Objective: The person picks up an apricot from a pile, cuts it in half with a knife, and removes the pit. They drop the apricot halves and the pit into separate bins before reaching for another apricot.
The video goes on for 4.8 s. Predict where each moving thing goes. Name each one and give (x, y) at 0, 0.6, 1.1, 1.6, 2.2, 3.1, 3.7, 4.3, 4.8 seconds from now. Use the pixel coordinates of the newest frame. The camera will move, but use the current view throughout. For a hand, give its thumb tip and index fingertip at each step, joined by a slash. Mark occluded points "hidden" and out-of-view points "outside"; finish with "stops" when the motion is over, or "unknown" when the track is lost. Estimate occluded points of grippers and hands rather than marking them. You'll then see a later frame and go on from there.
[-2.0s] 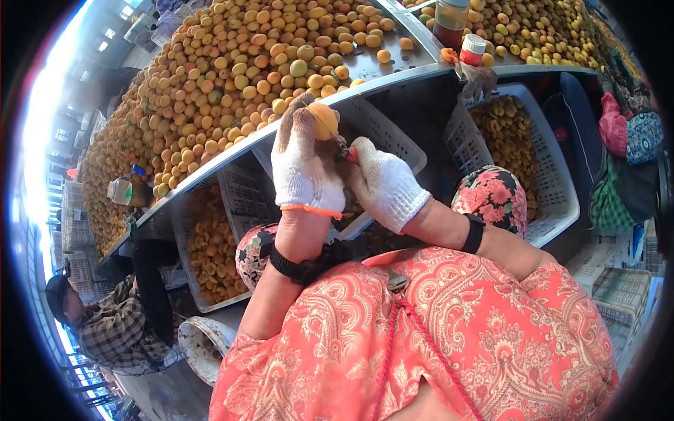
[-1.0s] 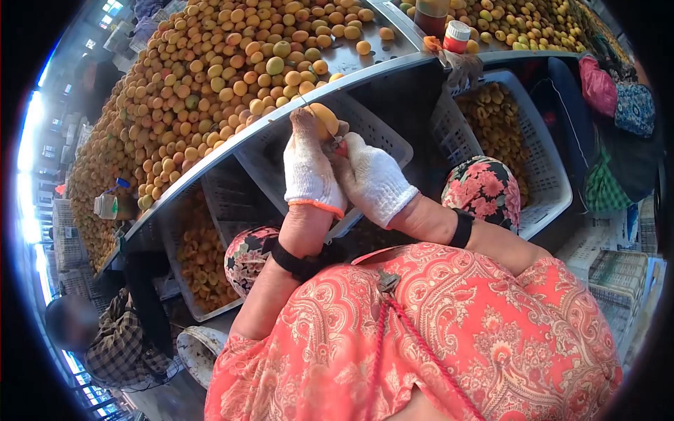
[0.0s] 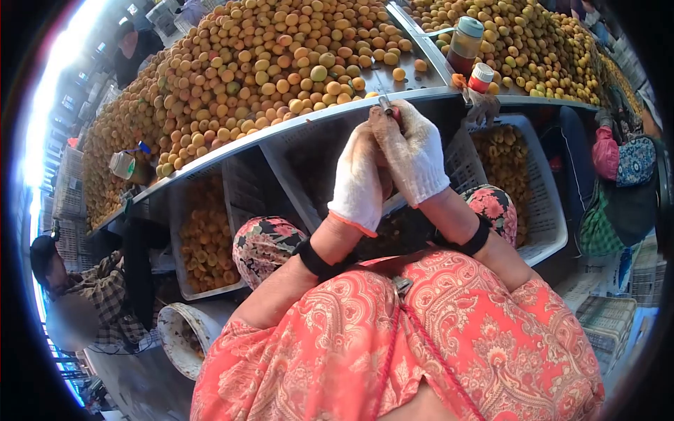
red-handled curved knife: (385, 104) (414, 98) (439, 92) (445, 130) (431, 132) (358, 161) (389, 147) (410, 124) (377, 152)
orange apricot: (377, 121) (363, 138) (349, 161) (357, 170) (360, 174) (295, 170) hidden hidden hidden
small orange apricot: hidden hidden hidden hidden hidden hidden hidden (367, 91) (356, 125)
left hand: (365, 129)/(383, 121) (333, 122)/(366, 130) (340, 135)/(370, 132) (347, 140)/(359, 146) (349, 142)/(379, 153) (276, 144)/(285, 143) (243, 83)/(238, 75) (370, 94)/(371, 86) (358, 125)/(362, 123)
right hand: (372, 116)/(378, 123) (399, 102)/(392, 116) (421, 97)/(404, 100) (398, 113)/(392, 128) (415, 109)/(407, 130) (341, 163)/(338, 159) (370, 160)/(370, 152) (406, 134)/(405, 135) (375, 168)/(382, 167)

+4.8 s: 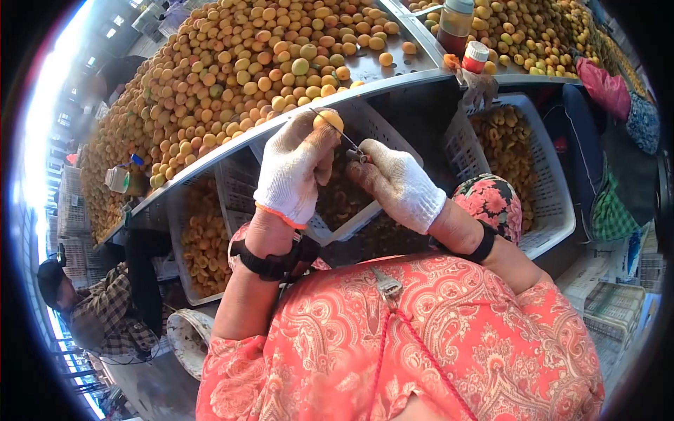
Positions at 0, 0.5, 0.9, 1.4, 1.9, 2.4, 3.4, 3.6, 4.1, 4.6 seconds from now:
red-handled curved knife: (356, 151) (348, 156) (359, 148) (352, 152) (343, 145) (359, 117) (351, 117) (354, 117) (435, 79) (444, 80)
small orange apricot: (327, 123) (333, 134) (341, 129) (329, 134) (330, 124) (325, 137) (318, 147) (327, 155) (353, 159) (371, 157)
left hand: (329, 123)/(335, 120) (315, 124)/(342, 127) (340, 130)/(348, 119) (318, 125)/(341, 136) (322, 121)/(343, 123) (311, 132)/(332, 138) (297, 128)/(316, 134) (303, 137)/(325, 130) (350, 156)/(360, 142) (374, 159)/(375, 146)
right hand: (353, 169)/(363, 167) (346, 169)/(351, 158) (357, 161)/(357, 152) (348, 160)/(343, 148) (350, 158)/(346, 144) (345, 132)/(346, 134) (332, 129)/(338, 128) (333, 131)/(338, 136) (399, 63)/(391, 83) (412, 58)/(408, 109)

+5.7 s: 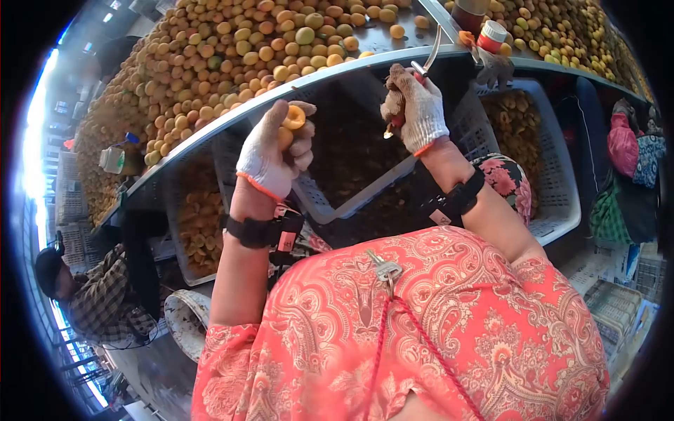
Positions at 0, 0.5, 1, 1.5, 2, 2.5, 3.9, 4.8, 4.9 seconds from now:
red-handled curved knife: (419, 74) (428, 75) (424, 77) (426, 66) (352, 121) (345, 126) (348, 131) (351, 127) (353, 125)
small orange apricot: (291, 123) (155, 148) hidden hidden hidden hidden hidden hidden hidden
orange apricot: hidden hidden hidden (348, 22) (304, 96) (303, 102) (295, 102) (315, 92) (313, 86)
left hand: (283, 100)/(312, 109) (157, 143)/(147, 144) (323, 33)/(322, 24) (351, 27)/(357, 21) (294, 110)/(305, 80) (309, 121)/(315, 84) (298, 116)/(297, 71) (303, 90)/(317, 72) (321, 87)/(330, 68)
right hand: (395, 67)/(399, 79) (405, 73)/(407, 82) (406, 83)/(409, 90) (416, 72)/(418, 87) (348, 137)/(357, 145) (341, 145)/(355, 155) (343, 150)/(358, 153) (344, 145)/(354, 141) (347, 146)/(358, 140)

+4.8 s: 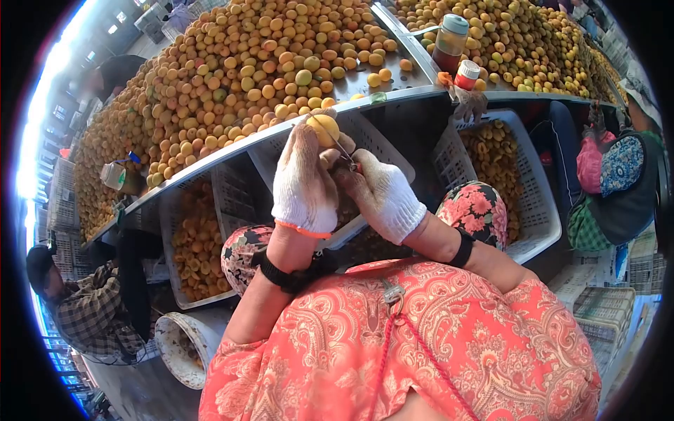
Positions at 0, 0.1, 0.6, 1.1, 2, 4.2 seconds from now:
red-handled curved knife: (349, 159) (351, 158) (352, 152) (350, 148) (407, 100) (438, 135)
orange apricot: (322, 131) (323, 126) (332, 123) (313, 122) (323, 149) (336, 157)
left hand: (314, 128)/(324, 114) (330, 127)/(335, 112) (324, 120)/(336, 113) (292, 117)/(323, 121) (307, 135)/(347, 134) (331, 146)/(344, 149)
right hand: (343, 174)/(351, 171) (346, 174)/(354, 170) (344, 168)/(351, 164) (347, 162)/(357, 161) (387, 109)/(378, 132) (375, 124)/(364, 146)

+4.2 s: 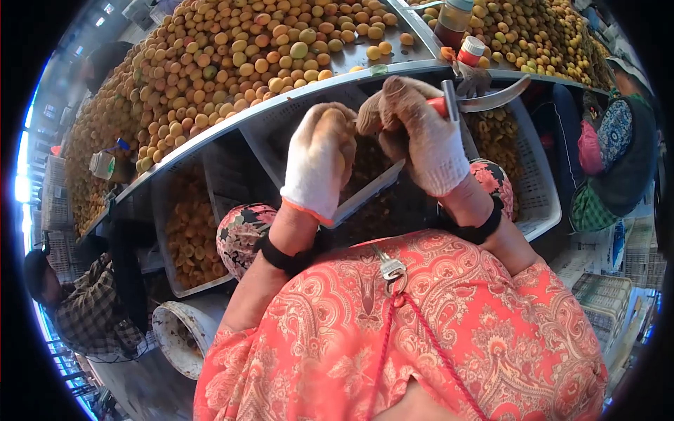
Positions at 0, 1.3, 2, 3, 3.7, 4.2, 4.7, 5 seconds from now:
red-handled curved knife: (455, 103) (448, 89) (386, 108) (386, 103) (400, 89) (363, 125) (349, 138) (351, 130)
orange apricot: (339, 126) (345, 158) (308, 128) hidden hidden hidden hidden hidden
yellow-green apricot: hidden hidden hidden hidden (344, 51) (320, 96) (320, 108) (321, 100)
left hand: (333, 114)/(347, 118) (344, 130)/(361, 140) (289, 106)/(301, 111) (296, 50)/(291, 42) (351, 63)/(347, 40) (341, 115)/(315, 80) (321, 105)/(319, 92) (293, 93)/(331, 97)
right hand: (386, 88)/(373, 112) (385, 83)/(382, 119) (353, 106)/(357, 113) (380, 114)/(382, 123) (399, 100)/(400, 116) (363, 146)/(375, 153) (345, 163)/(360, 158) (345, 155)/(358, 149)

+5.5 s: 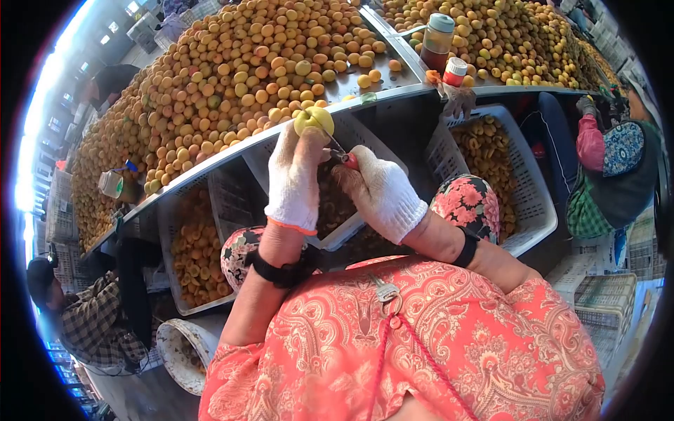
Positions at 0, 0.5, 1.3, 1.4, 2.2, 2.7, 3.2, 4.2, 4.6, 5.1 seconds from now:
red-handled curved knife: (342, 154) (340, 151) (350, 145) (351, 144) (374, 114) (374, 115) (366, 118) (393, 105) (401, 99) (418, 104)
yellow-green apricot: (314, 124) (321, 123) (338, 129) (341, 129) (357, 145) (359, 150) (350, 153) (335, 158) (333, 177) (334, 176)
left hand: (301, 125)/(320, 120) (302, 116)/(319, 116) (317, 121)/(338, 124) (324, 121)/(341, 124) (358, 159)/(356, 134) (362, 152)/(363, 157) (347, 151)/(358, 157) (323, 143)/(352, 159) (311, 146)/(350, 156) (312, 147)/(346, 157)
right hand: (337, 174)/(348, 168) (340, 170)/(349, 161) (351, 165)/(352, 157) (352, 161)/(352, 149) (366, 134)/(372, 131) (357, 128)/(361, 136) (345, 130)/(345, 143) (362, 115)/(358, 124) (381, 111)/(369, 112) (378, 116)/(373, 116)

